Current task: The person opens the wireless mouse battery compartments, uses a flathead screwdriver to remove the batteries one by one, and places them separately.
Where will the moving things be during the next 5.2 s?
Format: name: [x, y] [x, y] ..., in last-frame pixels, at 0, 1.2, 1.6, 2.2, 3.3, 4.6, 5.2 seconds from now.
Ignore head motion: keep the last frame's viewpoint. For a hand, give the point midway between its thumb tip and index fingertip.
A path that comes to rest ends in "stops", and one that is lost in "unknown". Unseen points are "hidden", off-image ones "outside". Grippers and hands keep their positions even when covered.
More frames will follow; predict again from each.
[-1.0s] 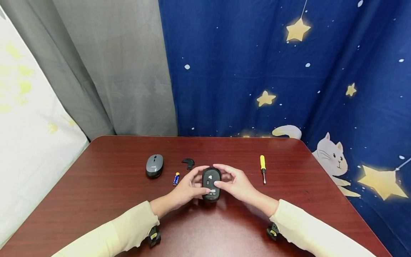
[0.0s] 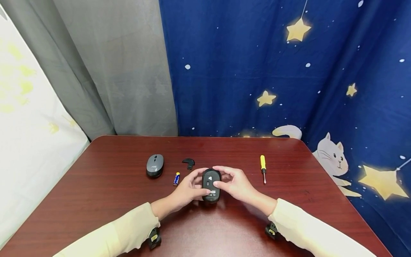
black wireless mouse: [211, 185] [211, 185] [211, 186] [211, 189] [207, 191] stops
black curved battery cover: [214, 173] [213, 173] [214, 171] [215, 169] [220, 156] [213, 154] [211, 157]
left hand: [206, 181] [205, 182] [206, 182] [206, 183] [201, 185] stops
right hand: [209, 176] [210, 176] [210, 173] [211, 170] [218, 157] [212, 155] [211, 157]

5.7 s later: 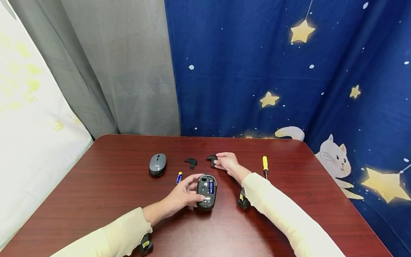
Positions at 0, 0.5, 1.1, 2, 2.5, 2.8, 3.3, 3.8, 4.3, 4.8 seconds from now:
right hand: [211, 159] [211, 160] [211, 160] [211, 160] [212, 158] [215, 157] [228, 154] [247, 153] [263, 155] [263, 160]

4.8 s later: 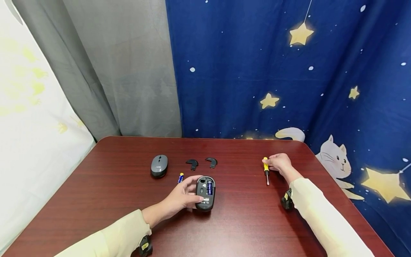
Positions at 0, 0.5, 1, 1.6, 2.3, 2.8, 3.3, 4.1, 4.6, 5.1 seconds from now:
yellow-handled flathead screwdriver: [266, 170] [267, 169] [268, 170] [269, 168] [264, 163] [258, 161] [251, 159] [235, 157] [227, 159] [222, 163]
right hand: [263, 160] [262, 162] [262, 163] [264, 160] [259, 154] [255, 150] [245, 147] [232, 144] [225, 147] [220, 153]

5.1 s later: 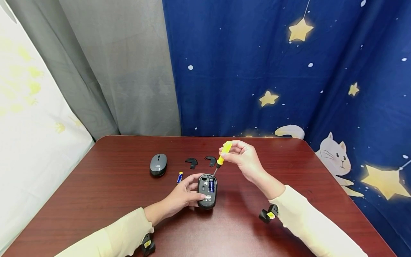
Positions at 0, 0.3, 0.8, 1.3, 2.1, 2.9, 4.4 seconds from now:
right hand: [218, 152] [216, 154] [213, 159] [211, 162] [212, 159] [217, 150] [214, 151]

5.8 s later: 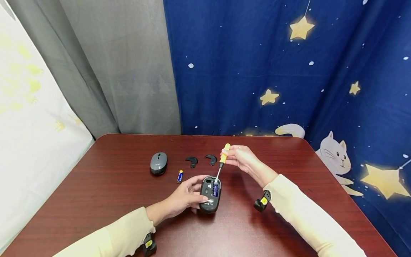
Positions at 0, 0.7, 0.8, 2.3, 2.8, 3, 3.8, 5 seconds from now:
yellow-handled flathead screwdriver: [222, 162] [222, 164] [223, 162] [222, 163] [223, 159] [223, 158] [235, 152] [256, 160]
right hand: [219, 151] [219, 154] [220, 153] [220, 152] [222, 148] [222, 147] [232, 138] [252, 148]

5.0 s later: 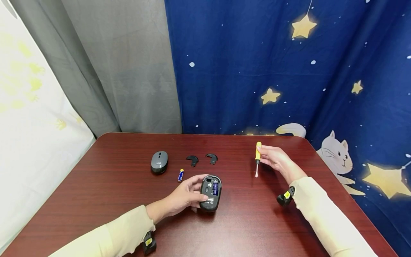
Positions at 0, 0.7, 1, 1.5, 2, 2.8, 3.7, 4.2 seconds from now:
yellow-handled flathead screwdriver: [258, 159] [267, 165] stops
right hand: [253, 148] [262, 154] [262, 155] [263, 158] [263, 159] [261, 160] [263, 160] [267, 157]

